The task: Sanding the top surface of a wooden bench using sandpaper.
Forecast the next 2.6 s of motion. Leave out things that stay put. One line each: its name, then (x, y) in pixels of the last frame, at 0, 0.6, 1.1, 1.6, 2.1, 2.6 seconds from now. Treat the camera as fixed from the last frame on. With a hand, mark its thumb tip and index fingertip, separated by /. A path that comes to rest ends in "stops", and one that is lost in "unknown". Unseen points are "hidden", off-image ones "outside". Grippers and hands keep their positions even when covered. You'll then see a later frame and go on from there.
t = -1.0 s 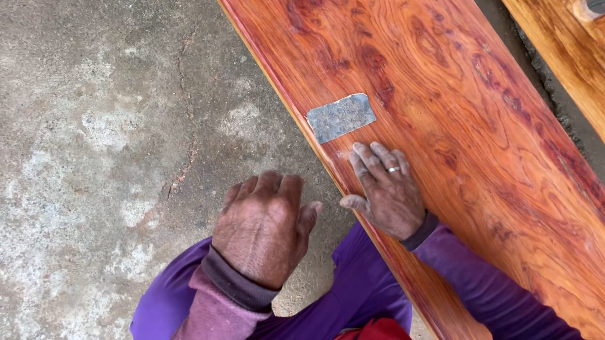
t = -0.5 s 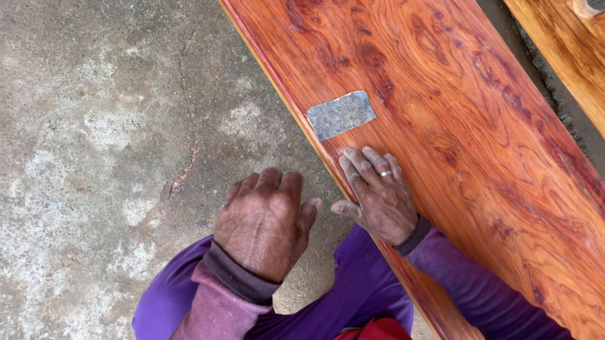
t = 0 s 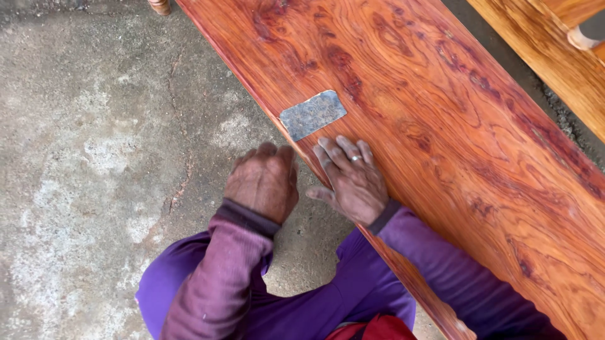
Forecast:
grey sandpaper piece: (312, 114) (312, 114) (316, 137) (317, 133) (338, 159) (339, 162)
left hand: (293, 174)/(287, 161) (278, 146)/(289, 129) (334, 169)/(318, 143) (365, 164)/(320, 135) (386, 200)/(343, 168) (379, 205)/(342, 168)
right hand: (308, 196)/(320, 148) (304, 205)/(318, 157) (443, 206)/(447, 185) (443, 208)/(449, 187) (444, 201)/(451, 185) (443, 200)/(449, 186)

